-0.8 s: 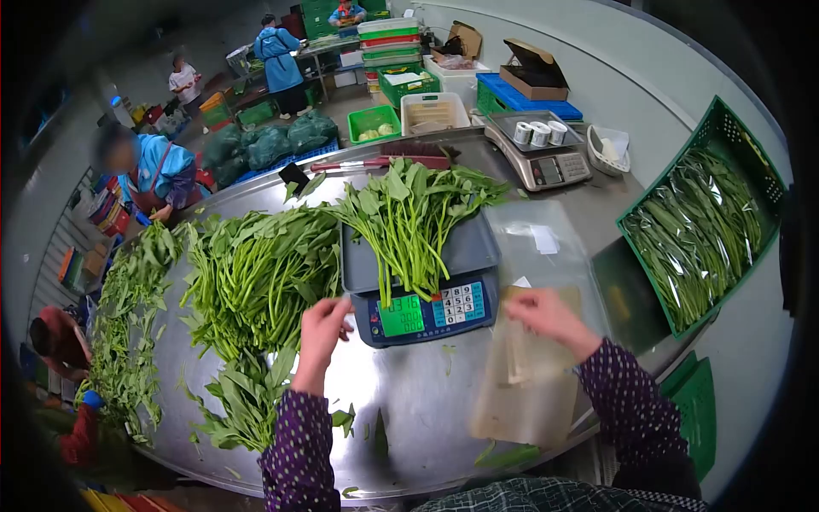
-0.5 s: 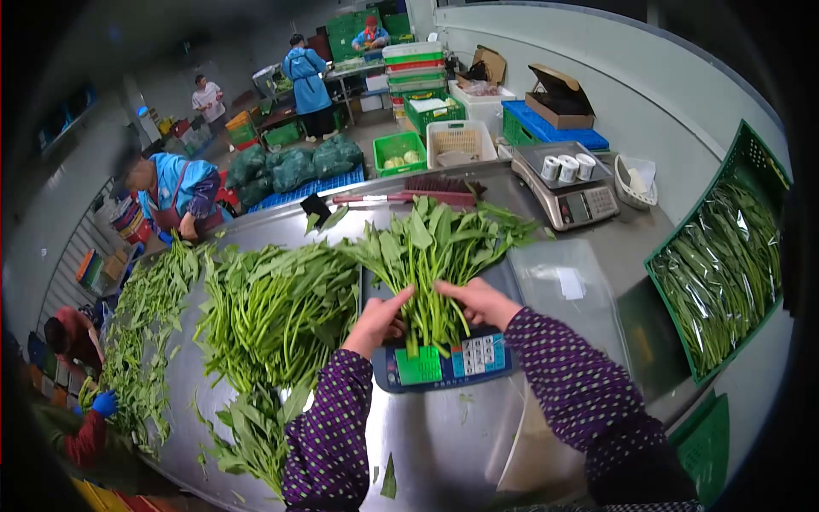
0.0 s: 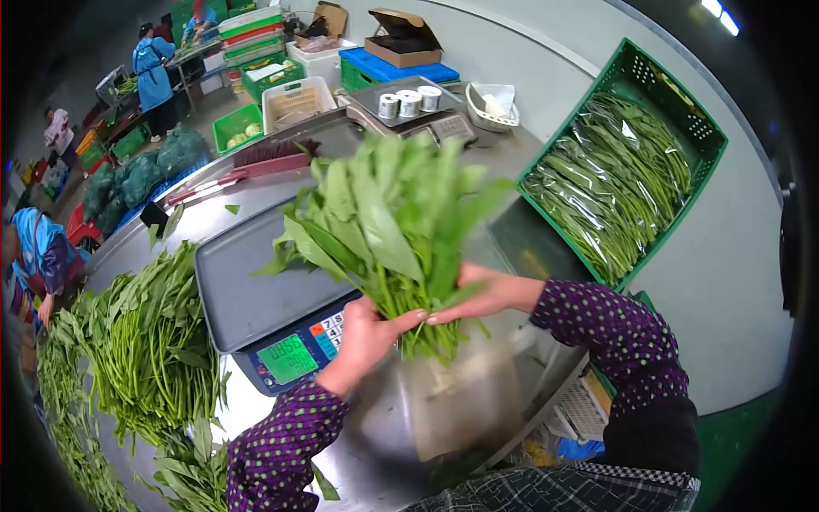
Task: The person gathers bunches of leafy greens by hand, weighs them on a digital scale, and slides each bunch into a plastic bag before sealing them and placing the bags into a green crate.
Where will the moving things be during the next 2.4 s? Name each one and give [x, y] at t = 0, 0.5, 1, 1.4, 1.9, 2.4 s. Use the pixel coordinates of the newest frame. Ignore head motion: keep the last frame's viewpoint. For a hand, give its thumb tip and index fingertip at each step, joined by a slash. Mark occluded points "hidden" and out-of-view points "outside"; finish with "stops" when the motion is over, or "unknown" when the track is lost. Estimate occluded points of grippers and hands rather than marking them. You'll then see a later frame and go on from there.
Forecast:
bunch of leafy greens: [397, 237] [457, 382] [446, 394] [444, 418] [468, 393] [468, 393]
translucent beige plastic sheet: [461, 390] [461, 390] [461, 390] [461, 390] [461, 390] [487, 324]
left hand: [418, 311]/[409, 296] [420, 364]/[431, 337] [298, 488]/[291, 487] outside [385, 471]/[387, 467] [404, 369]/[389, 377]
right hand: [436, 309]/[417, 301] [482, 326]/[459, 313] [495, 303]/[488, 278] [463, 397]/[452, 381] [463, 502]/[461, 500] [503, 316]/[509, 306]

